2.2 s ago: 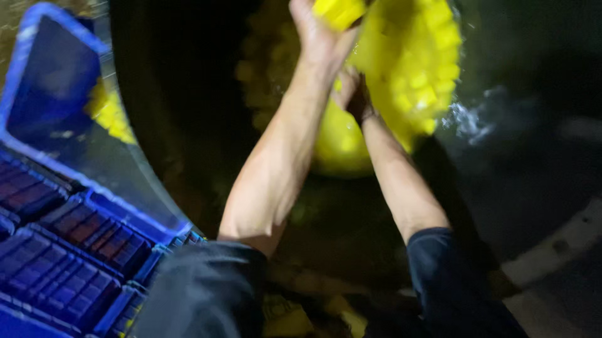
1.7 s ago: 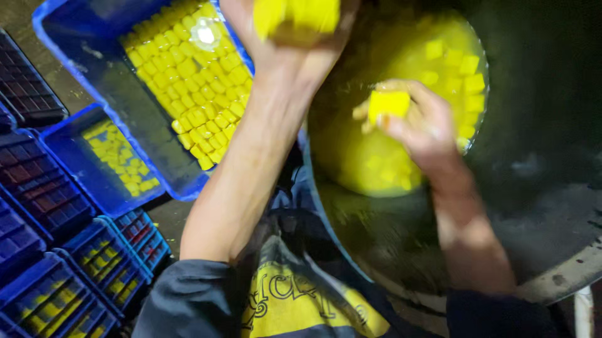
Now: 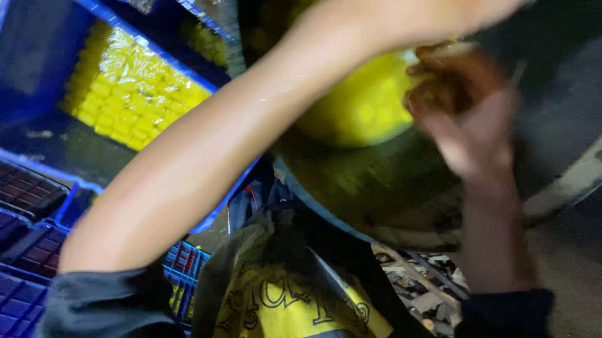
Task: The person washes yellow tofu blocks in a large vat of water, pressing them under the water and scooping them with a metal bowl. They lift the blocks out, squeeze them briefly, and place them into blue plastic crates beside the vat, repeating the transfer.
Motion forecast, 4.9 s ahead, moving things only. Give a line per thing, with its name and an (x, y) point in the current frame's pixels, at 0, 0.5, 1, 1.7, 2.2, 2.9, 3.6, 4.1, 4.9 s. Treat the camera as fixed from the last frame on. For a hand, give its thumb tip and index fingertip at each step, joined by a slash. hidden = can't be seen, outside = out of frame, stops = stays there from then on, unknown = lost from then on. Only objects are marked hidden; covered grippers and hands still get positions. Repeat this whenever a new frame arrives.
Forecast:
handful of yellow tofu blocks: hidden hidden hidden (349, 4) (341, 37) hidden hidden hidden hidden
small handful of yellow tofu blocks: hidden hidden hidden (386, 31) (365, 45) outside hidden hidden hidden
left hand: (445, 19)/(436, 13) (328, 143)/(330, 142) (359, 48)/(364, 33) outside (330, 17)/(349, 18) (355, 26)/(358, 14) (325, 93)/(327, 83) (345, 34)/(347, 20) outside
right hand: (426, 115)/(419, 77) (364, 100)/(362, 98) (391, 30)/(393, 35) (387, 32)/(387, 16) (369, 51)/(371, 37) outside (367, 58)/(372, 33) outside/(390, 3) (362, 19)/(369, 6)

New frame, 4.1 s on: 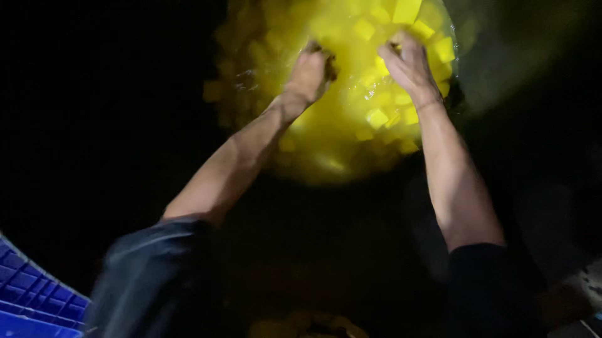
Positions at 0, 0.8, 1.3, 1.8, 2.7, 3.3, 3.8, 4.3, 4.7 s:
handful of yellow tofu blocks: hidden (343, 73) (357, 37) hidden hidden hidden hidden hidden hidden
small handful of yellow tofu blocks: hidden hidden hidden (217, 212) (118, 98) hidden hidden hidden hidden
left hand: (329, 75)/(333, 58) (336, 46)/(339, 31) (331, 5)/outside unknown
right hand: (378, 45)/(382, 47) (337, 75)/(350, 58) (357, 119)/(371, 99) (222, 231)/(209, 189) (114, 107)/(119, 86) (140, 160)/(144, 131) (363, 165)/(368, 135) (359, 134)/(361, 112) (335, 47)/(359, 47)

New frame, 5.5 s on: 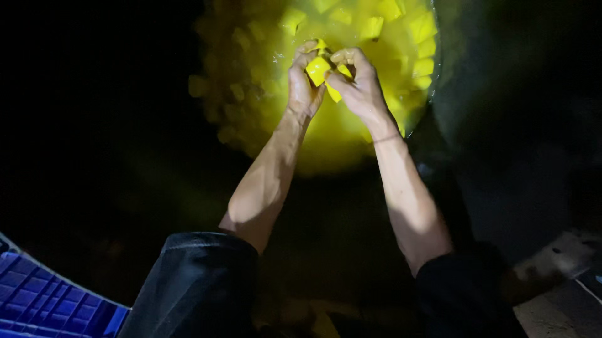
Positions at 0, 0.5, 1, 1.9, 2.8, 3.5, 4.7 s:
handful of yellow tofu blocks: (324, 71) outside hidden hidden hidden hidden hidden
small handful of yellow tofu blocks: hidden hidden (185, 219) (130, 160) hidden hidden hidden
left hand: (314, 46)/(319, 32) outside unknown
right hand: (324, 76)/(329, 58) (330, 62)/(347, 49) (191, 244)/(173, 192) (115, 169)/(105, 138) (323, 167)/(335, 143) (347, 105)/(345, 95) (307, 64)/(319, 36)

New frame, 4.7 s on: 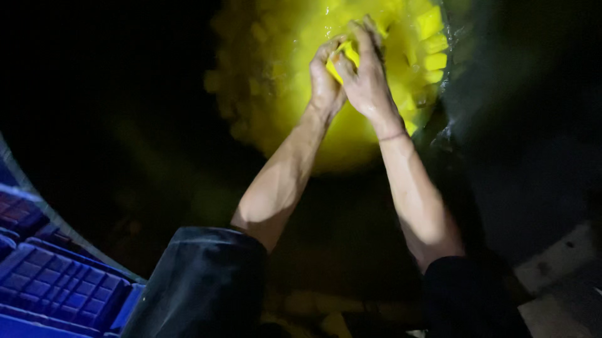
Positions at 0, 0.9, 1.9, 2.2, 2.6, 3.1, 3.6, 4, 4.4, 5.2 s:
handful of yellow tofu blocks: (342, 60) (65, 135) hidden hidden hidden hidden hidden hidden hidden hidden
small handful of yellow tofu blocks: hidden (243, 150) (132, 146) hidden hidden hidden hidden hidden hidden hidden
handful of yellow tofu blocks: hidden hidden hidden hidden hidden hidden hidden hidden (325, 62) (201, 104)
left hand: (327, 36)/(340, 29) outside (165, 178)/(181, 158) (123, 166)/(143, 147) (199, 109)/(208, 107) (295, 139)/(297, 133) (300, 139)/(300, 128) (304, 70)/(299, 60) (309, 41)/(315, 30) unknown
right hand: (336, 57)/(349, 29) (260, 165)/(237, 130) (124, 160)/(115, 130) (97, 162)/(102, 137) (207, 307)/(194, 278) (316, 119)/(327, 107) (343, 88)/(339, 85) (312, 1)/outside (328, 60)/(332, 45) (242, 55)/(248, 43)

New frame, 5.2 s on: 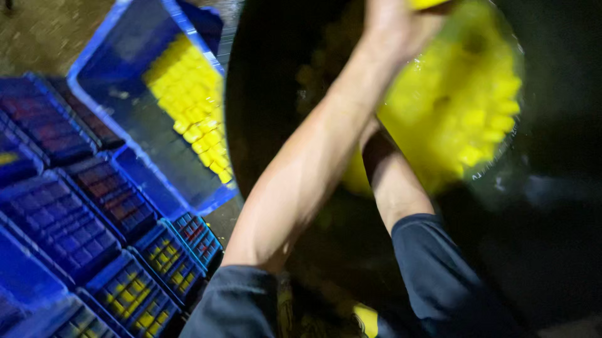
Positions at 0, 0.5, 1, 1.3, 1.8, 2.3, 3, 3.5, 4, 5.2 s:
handful of yellow tofu blocks: (319, 78) (211, 63) (235, 174) (221, 104) hidden hidden hidden hidden hidden hidden
small handful of yellow tofu blocks: hidden (308, 123) (209, 154) (212, 75) hidden hidden hidden hidden hidden hidden
handful of yellow tofu blocks: hidden hidden hidden hidden hidden hidden hidden hidden (415, 99) (395, 103)
right hand: (349, 60)/(352, 56) (295, 145)/(299, 104) (206, 186)/(203, 138) (206, 90)/(216, 74) (211, 93)/(224, 70) (392, 167)/(410, 150) (394, 165)/(396, 164) (402, 60)/(409, 44) (415, 95)/(413, 87) (404, 111)/(407, 102)

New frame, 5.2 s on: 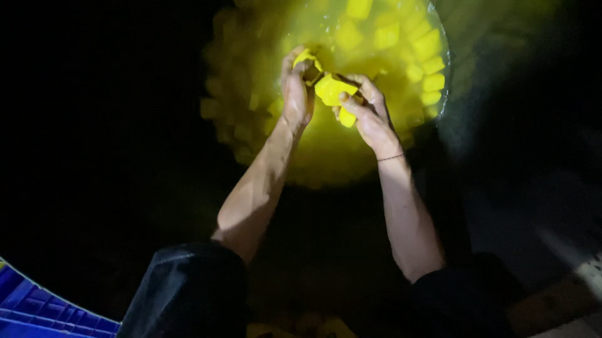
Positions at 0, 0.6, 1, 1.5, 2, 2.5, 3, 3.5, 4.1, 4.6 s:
handful of yellow tofu blocks: (327, 84) (342, 80) (318, 6) (55, 173) (173, 251) (141, 131) hidden hidden hidden hidden
small handful of yellow tofu blocks: hidden hidden hidden (249, 146) (129, 237) (110, 108) hidden hidden hidden hidden
left hand: (308, 61)/(308, 46) (331, 59)/(336, 41) outside outside (142, 213)/(165, 180) (85, 122)/(121, 101) (117, 111)/(131, 108) (416, 151)/(436, 127) (288, 152)/(290, 145) (285, 144)/(286, 136)
right hand: (338, 95)/(338, 80) (337, 89)/(347, 64) (280, 61)/(273, 49) (246, 156)/(239, 122) (170, 279)/(115, 232) (104, 131)/(102, 99) (150, 193)/(139, 167) (354, 172)/(367, 143) (328, 130)/(325, 123) (359, 52)/(375, 57)

